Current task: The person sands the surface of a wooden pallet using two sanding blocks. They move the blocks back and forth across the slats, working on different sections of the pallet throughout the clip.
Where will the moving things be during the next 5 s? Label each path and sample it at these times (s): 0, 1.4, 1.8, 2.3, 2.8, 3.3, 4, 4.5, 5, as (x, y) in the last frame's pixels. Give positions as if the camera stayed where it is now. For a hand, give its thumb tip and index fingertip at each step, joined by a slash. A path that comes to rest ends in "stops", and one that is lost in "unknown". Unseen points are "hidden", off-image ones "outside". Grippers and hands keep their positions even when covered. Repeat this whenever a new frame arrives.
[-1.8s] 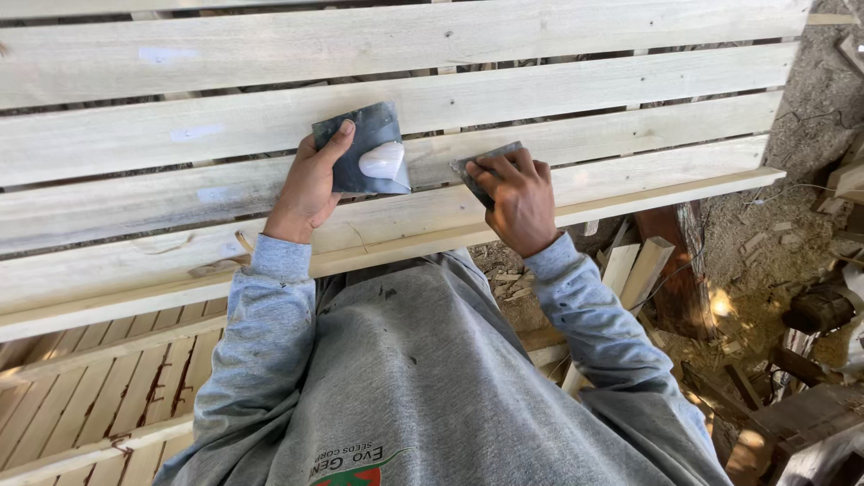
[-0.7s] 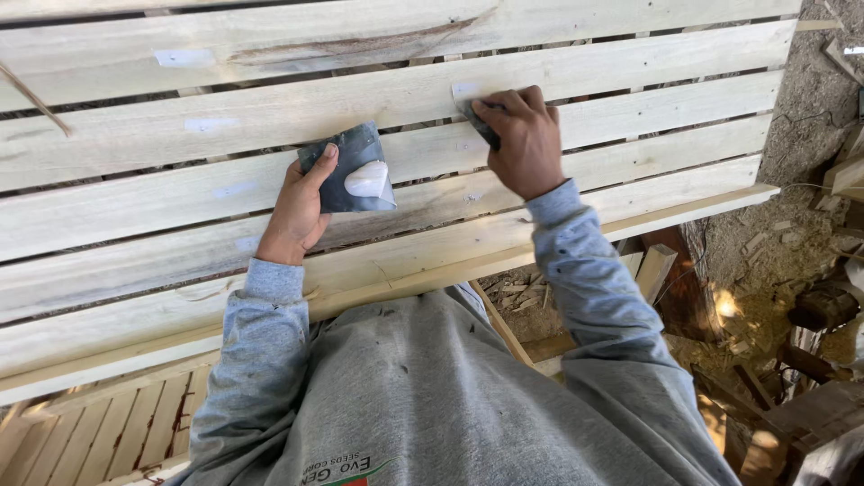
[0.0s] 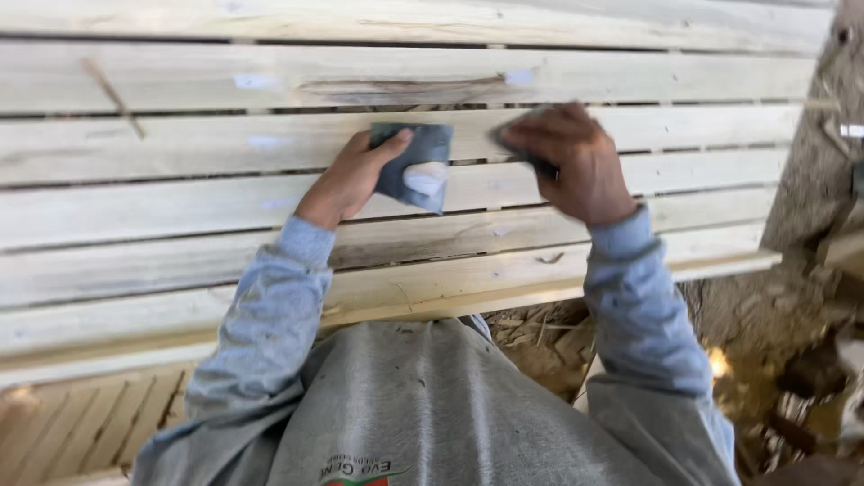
metal scraper plate with blob of white putty: (410, 165) (316, 143) (288, 153) (198, 107) (201, 133) (224, 131) (231, 113) (199, 142) (169, 149)
dark metal putty scraper: (527, 140) (427, 104) (382, 129) (342, 136) (371, 129) (438, 120) (525, 105) (393, 75) (299, 102)
left hand: (407, 131)/(415, 142) (290, 124)/(311, 120) (265, 126)/(287, 125) (162, 92)/(199, 85) (158, 109)/(183, 100) (186, 108)/(210, 97) (193, 92)/(214, 79) (156, 126)/(181, 117) (120, 141)/(155, 113)
right hand: (528, 155)/(506, 140) (435, 129)/(416, 94) (392, 145)/(364, 117) (346, 144)/(316, 123) (386, 136)/(361, 99) (439, 137)/(416, 99) (540, 108)/(526, 78) (401, 94)/(398, 77) (305, 119)/(279, 78)

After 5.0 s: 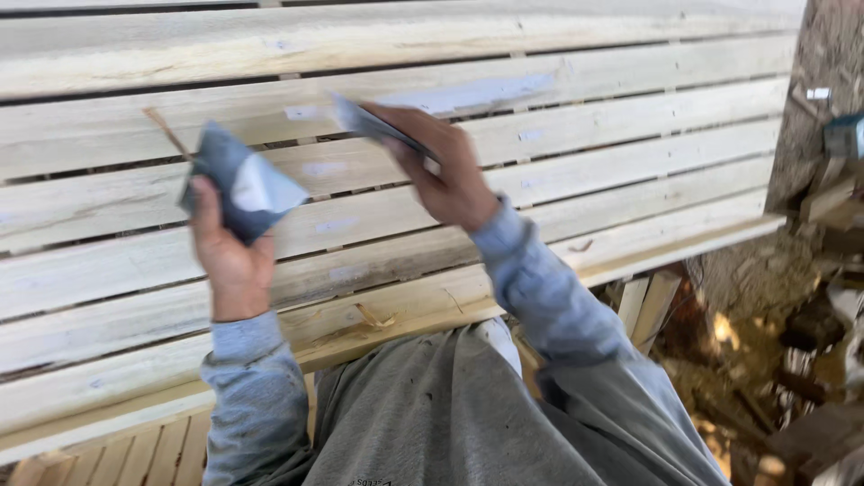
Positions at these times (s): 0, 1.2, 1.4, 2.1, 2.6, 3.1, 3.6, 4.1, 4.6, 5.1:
metal scraper plate with blob of white putty: (240, 184) (347, 167) (343, 177) (366, 167) (401, 161) (387, 170) (382, 179) (367, 181) (405, 161) (408, 164)
dark metal putty scraper: (378, 127) (518, 112) (510, 131) (524, 120) (518, 112) (509, 129) (510, 104) (524, 102) (553, 31) (546, 37)
left hand: (202, 182)/(222, 151) (319, 151)/(332, 144) (316, 161)/(329, 154) (345, 152)/(359, 148) (379, 148)/(393, 149) (364, 156)/(378, 156) (360, 164)/(367, 164) (344, 166)/(352, 166) (388, 141)/(401, 146) (385, 147)/(392, 148)
right hand: (383, 142)/(360, 107) (525, 128)/(519, 97) (511, 144)/(505, 114) (531, 145)/(521, 107) (525, 138)/(514, 99) (517, 153)/(498, 123) (544, 103)/(515, 98) (546, 101)/(524, 101) (565, 51)/(542, 26) (558, 45)/(531, 23)

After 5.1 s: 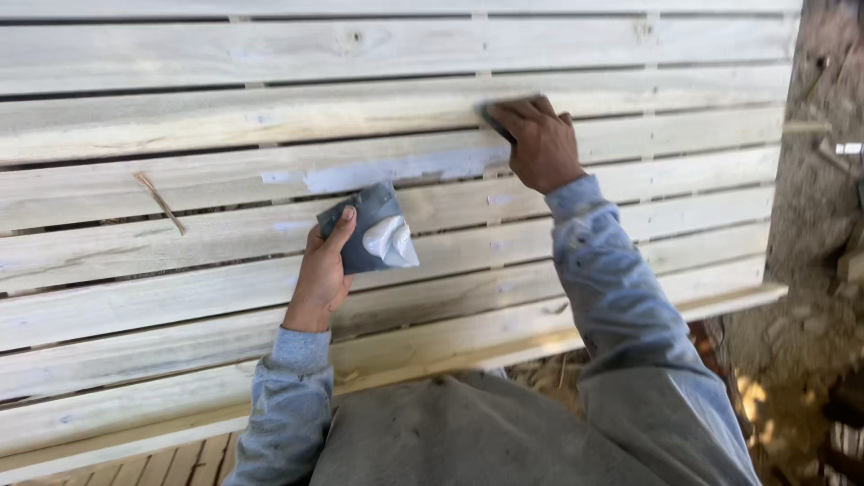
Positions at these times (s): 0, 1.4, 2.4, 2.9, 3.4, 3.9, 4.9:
metal scraper plate with blob of white putty: (369, 228) (340, 224) (323, 168) (330, 182) (346, 174) (350, 175) (373, 174)
dark metal putty scraper: (505, 116) (404, 143) (511, 56) outside outside outside outside
left hand: (344, 214)/(355, 213) (316, 205)/(337, 203) (294, 156)/(306, 154) (303, 170)/(313, 167) (319, 161)/(330, 162) (324, 159)/(334, 169) (348, 154)/(364, 162)
right hand: (517, 123)/(490, 104) (417, 161)/(386, 160) (530, 54)/(507, 41) outside outside outside outside

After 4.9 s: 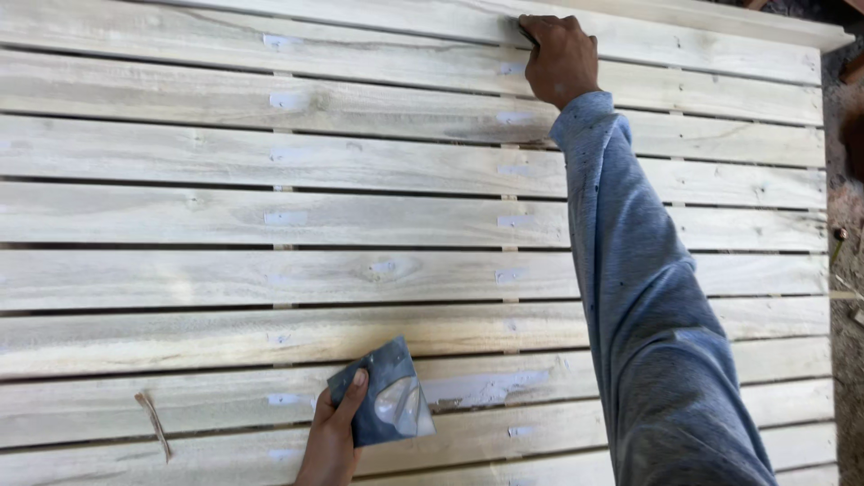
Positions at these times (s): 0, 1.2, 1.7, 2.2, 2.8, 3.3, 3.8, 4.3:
metal scraper plate with blob of white putty: (382, 393) (400, 392) (325, 389) (340, 396) (479, 337) (617, 194) (616, 191) (639, 216)
dark metal putty scraper: (527, 32) (477, 431) (549, 38) (560, 26) (737, 263) (691, 45) (757, 61) (736, 220)
left hand: (359, 373)/(375, 373) (385, 376)/(399, 366) (292, 377)/(310, 362) (311, 382)/(327, 368) (462, 329)/(471, 313) (612, 192)/(601, 178) (614, 181)/(603, 172) (636, 189)/(627, 197)
right hand: (539, 54)/(523, 29) (508, 461)/(452, 456) (561, 45)/(544, 27) (572, 33)/(565, 30) (732, 266)/(720, 246) (698, 64)/(685, 45) (751, 89)/(735, 78) (741, 237)/(725, 239)

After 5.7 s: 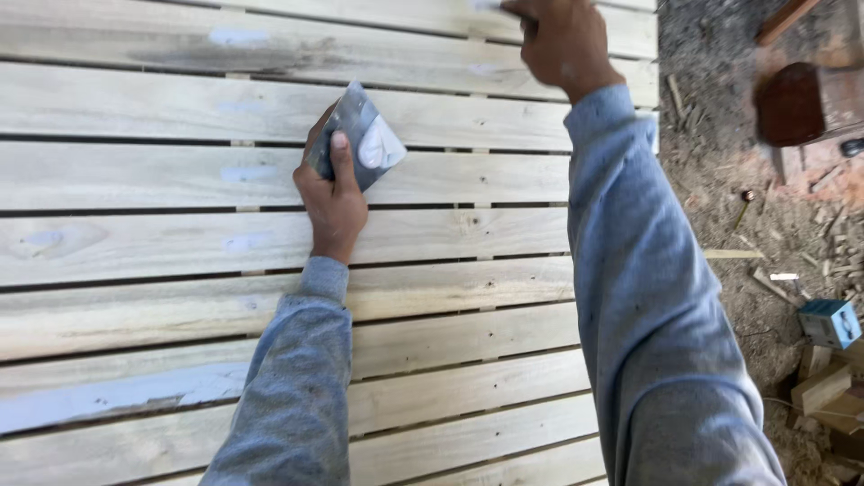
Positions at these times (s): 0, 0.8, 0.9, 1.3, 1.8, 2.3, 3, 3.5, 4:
metal scraper plate with blob of white putty: (356, 138) (356, 136) (358, 127) (355, 132) (356, 138) (364, 146) (437, 310) (388, 319) (382, 319)
dark metal putty scraper: (518, 14) (497, 137) (501, 139) (503, 187) (501, 235) (514, 254) (532, 374) (501, 387) (517, 317)
left hand: (341, 130)/(343, 107) (341, 132)/(345, 105) (341, 130)/(345, 102) (342, 131)/(345, 103) (333, 124)/(340, 107) (339, 126)/(347, 132) (432, 292)/(430, 286) (381, 313)/(391, 310) (374, 318)/(374, 285)
right hand: (524, 23)/(510, 13) (510, 153)/(486, 124) (514, 157)/(488, 136) (516, 209)/(490, 182) (512, 251)/(487, 224) (518, 269)/(497, 248) (527, 386)/(511, 378) (499, 394)/(477, 391) (530, 323)/(511, 305)

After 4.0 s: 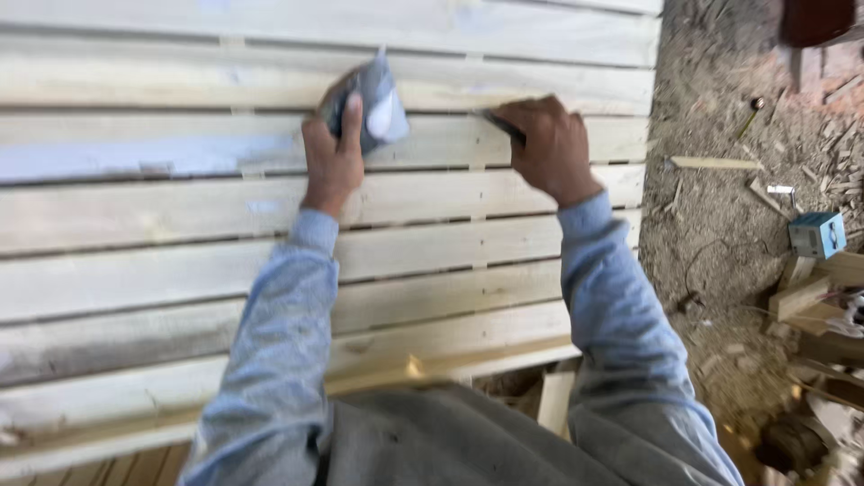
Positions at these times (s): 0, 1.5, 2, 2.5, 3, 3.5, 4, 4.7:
metal scraper plate with blob of white putty: (366, 108) (360, 121) (363, 134) (382, 158) (482, 296) (444, 267) (437, 276) (399, 336)
dark metal putty scraper: (502, 124) (512, 246) (505, 284) (503, 331) (539, 323) (514, 335) (522, 332) (526, 326)
left hand: (357, 97)/(357, 75) (348, 112)/(350, 91) (349, 118)/(345, 115) (380, 144)/(369, 158) (495, 280)/(479, 279) (440, 251)/(435, 264) (435, 265)/(434, 263) (396, 341)/(397, 312)
right hand: (515, 130)/(497, 110) (519, 261)/(499, 237) (515, 307)/(493, 280) (505, 341)/(492, 318) (532, 352)/(515, 332) (515, 367)/(497, 349) (525, 364)/(502, 350) (545, 354)/(513, 352)

